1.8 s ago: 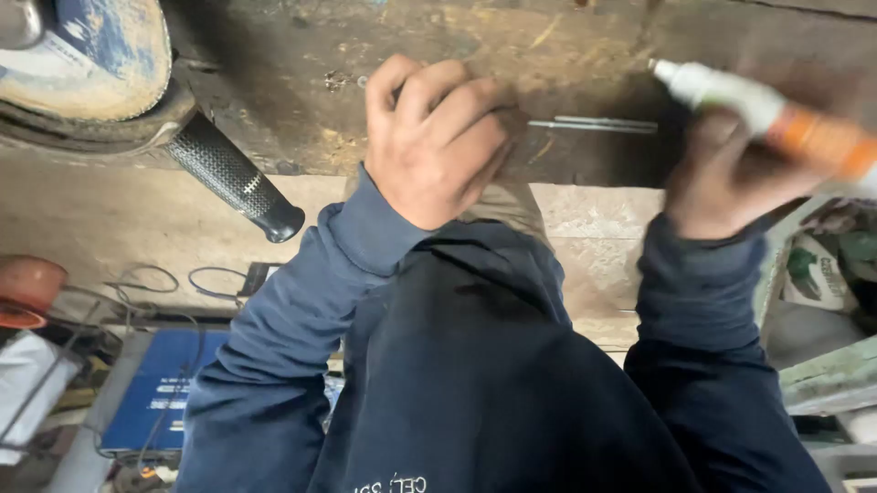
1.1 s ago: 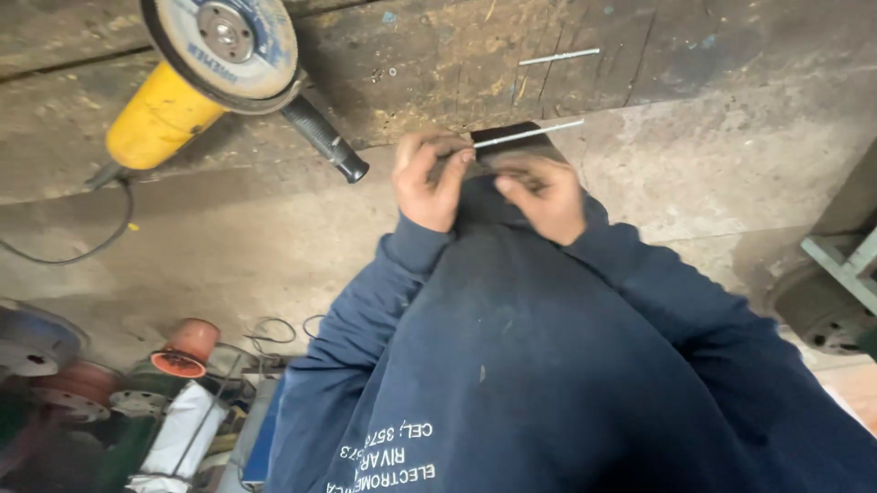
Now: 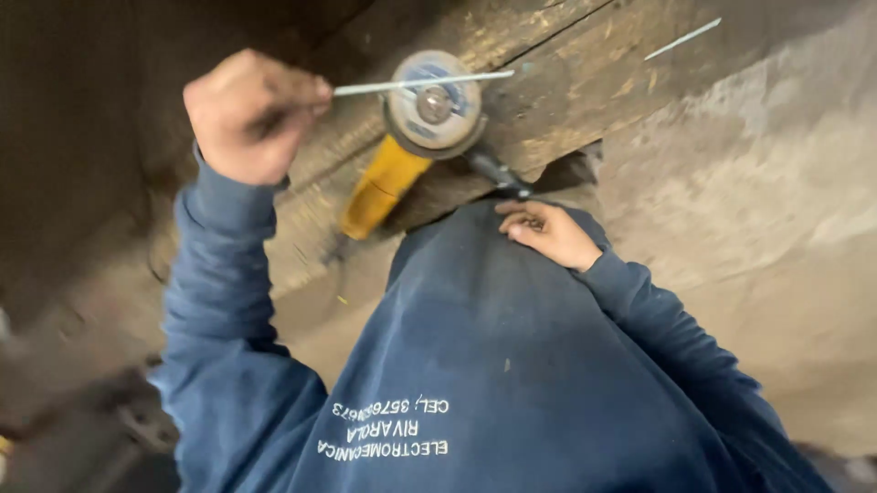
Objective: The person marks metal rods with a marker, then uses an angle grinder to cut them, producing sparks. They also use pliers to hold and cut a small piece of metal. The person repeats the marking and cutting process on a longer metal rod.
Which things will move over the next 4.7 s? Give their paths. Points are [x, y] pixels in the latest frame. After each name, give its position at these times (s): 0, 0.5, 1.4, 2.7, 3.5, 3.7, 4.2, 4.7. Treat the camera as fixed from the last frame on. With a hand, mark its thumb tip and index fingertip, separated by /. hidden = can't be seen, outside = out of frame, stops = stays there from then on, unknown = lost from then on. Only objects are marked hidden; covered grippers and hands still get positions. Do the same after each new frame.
yellow angle grinder: [406, 153] [415, 25] outside [468, 115] [447, 67] [449, 43] [436, 18] [435, 18]
long thin metal rod: [408, 84] outside outside outside outside outside outside outside
left hand: [318, 104]/[317, 103] [287, 2]/outside outside outside outside outside stops
right hand: [512, 231]/[501, 210] [404, 105]/[451, 86] [500, 26]/[511, 18] [486, 205]/[466, 167] [473, 154]/[455, 142] [481, 141]/[454, 132] [473, 123]/[452, 117] [474, 124]/[452, 118]

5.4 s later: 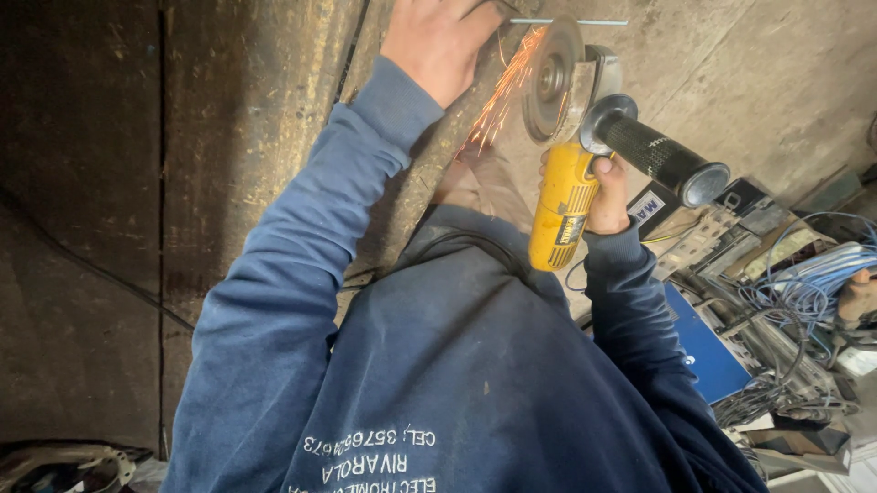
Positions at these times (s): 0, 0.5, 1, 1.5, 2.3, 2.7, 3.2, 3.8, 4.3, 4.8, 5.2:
yellow angle grinder: [570, 159] [567, 159] [565, 162] [566, 162] [568, 158] [569, 158] [579, 168] [682, 120] [738, 54] outside outside
long thin metal rod: [545, 21] [544, 22] [550, 24] [546, 23] [542, 27] [539, 26] [536, 24] outside outside outside outside
left hand: [472, 35]/[492, 20] [469, 37]/[487, 21] [469, 41]/[491, 22] [471, 37]/[493, 23] [472, 40]/[488, 28] [468, 42]/[494, 22] [472, 36]/[491, 24] outside outside outside outside
right hand: [604, 163]/[562, 148] [598, 164]/[564, 145] [595, 164]/[560, 149] [598, 165]/[561, 151] [602, 164]/[556, 152] [602, 163]/[558, 149] [619, 175]/[562, 162] [751, 129]/[660, 93] [827, 68]/[728, 39] outside outside

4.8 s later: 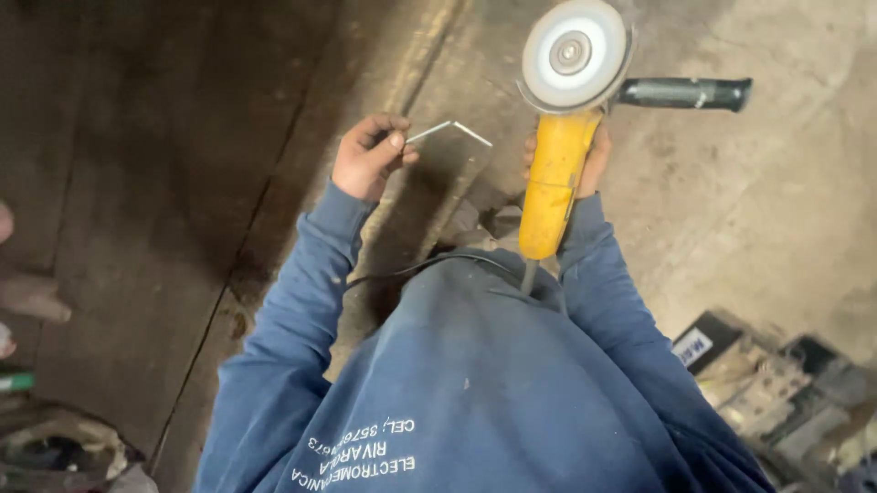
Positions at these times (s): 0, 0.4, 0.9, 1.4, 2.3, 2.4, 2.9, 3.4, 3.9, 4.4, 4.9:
yellow angle grinder: [565, 130] [481, 81] [477, 73] [280, 206] stops
long thin metal rod: [432, 131] [416, 109] [433, 81] [442, 153] [430, 163] [430, 163] [443, 131] [409, 50] [422, 2] outside outside
left hand: [400, 137]/[405, 125] [383, 139]/[376, 131] [392, 106]/[391, 96] [401, 153]/[408, 141] [431, 180]/[441, 179] [431, 176]/[439, 174] [444, 150]/[447, 140] [421, 75]/[396, 56] [412, 41]/[409, 22] [379, 47]/[366, 25] [387, 39]/[367, 15]
right hand: [610, 121]/[537, 119] [516, 61]/[466, 76] [516, 144]/[496, 178] [497, 167]/[481, 170] outside outside [541, 168]/[535, 173] [498, 96]/[506, 88] outside outside outside

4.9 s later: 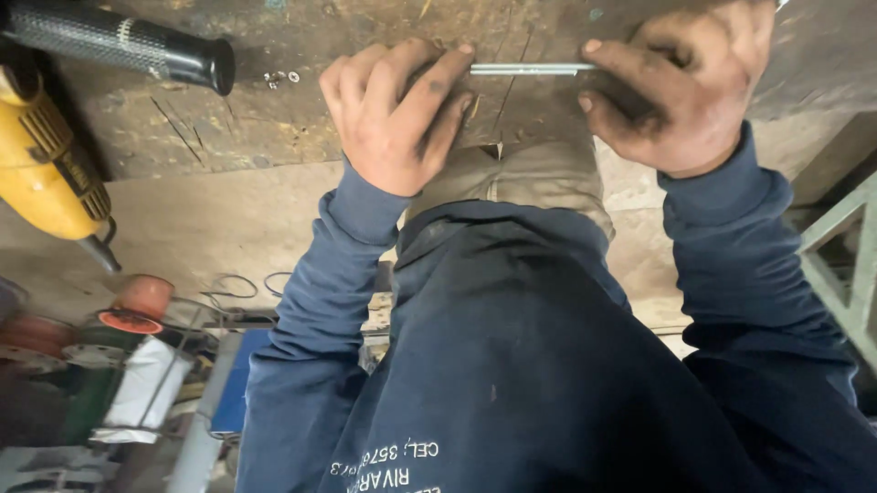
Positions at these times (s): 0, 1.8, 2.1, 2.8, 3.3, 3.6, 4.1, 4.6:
white and orange paint marker: hidden hidden [734, 32] [668, 85] [662, 90] stops
left hand: [456, 97]/[465, 52] [489, 97]/[506, 76] [498, 89]/[512, 69] [500, 85]/[516, 59] [496, 88]/[516, 63] stops

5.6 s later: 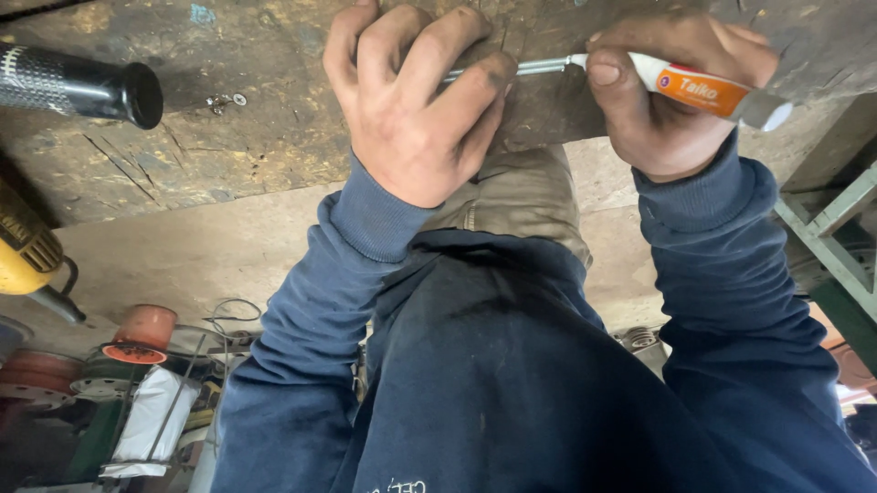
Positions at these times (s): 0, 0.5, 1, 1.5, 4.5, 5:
white and orange paint marker: [680, 84] outside outside outside hidden hidden
long thin metal rod: [523, 64] [549, 108] [603, 157] [531, 153] outside hidden
left hand: [487, 96]/[505, 62] [505, 120]/[512, 100] [522, 159]/[532, 143] [483, 174]/[469, 144] outside unknown
right hand: [604, 70]/[610, 61] outside [663, 172]/[680, 157] [607, 175]/[625, 159] unknown

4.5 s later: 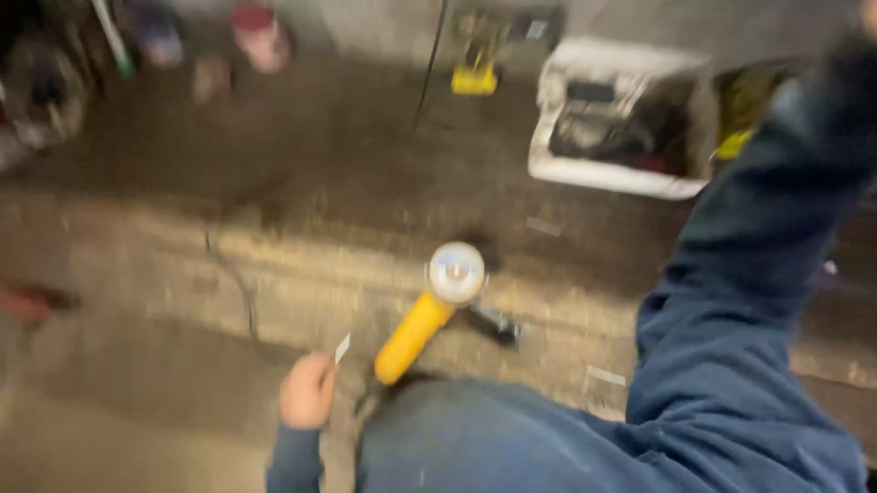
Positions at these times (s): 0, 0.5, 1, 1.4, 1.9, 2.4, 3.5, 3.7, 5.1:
long thin metal rod: [340, 351] [478, 309] [445, 324] [446, 317] [438, 305] [434, 306] [431, 316] [429, 317] [470, 358]
red and blue pliers: hidden [569, 466] outside [432, 435] [467, 433] [416, 373] [398, 357] [399, 357] [383, 386]
left hand: [336, 370]/[333, 361] [456, 319]/[455, 305] [431, 321]/[429, 311] [433, 330]/[435, 317] [427, 314]/[434, 311] [433, 307]/[428, 309] [424, 315]/[419, 317] [424, 317]/[418, 318] [417, 380]/[437, 370]

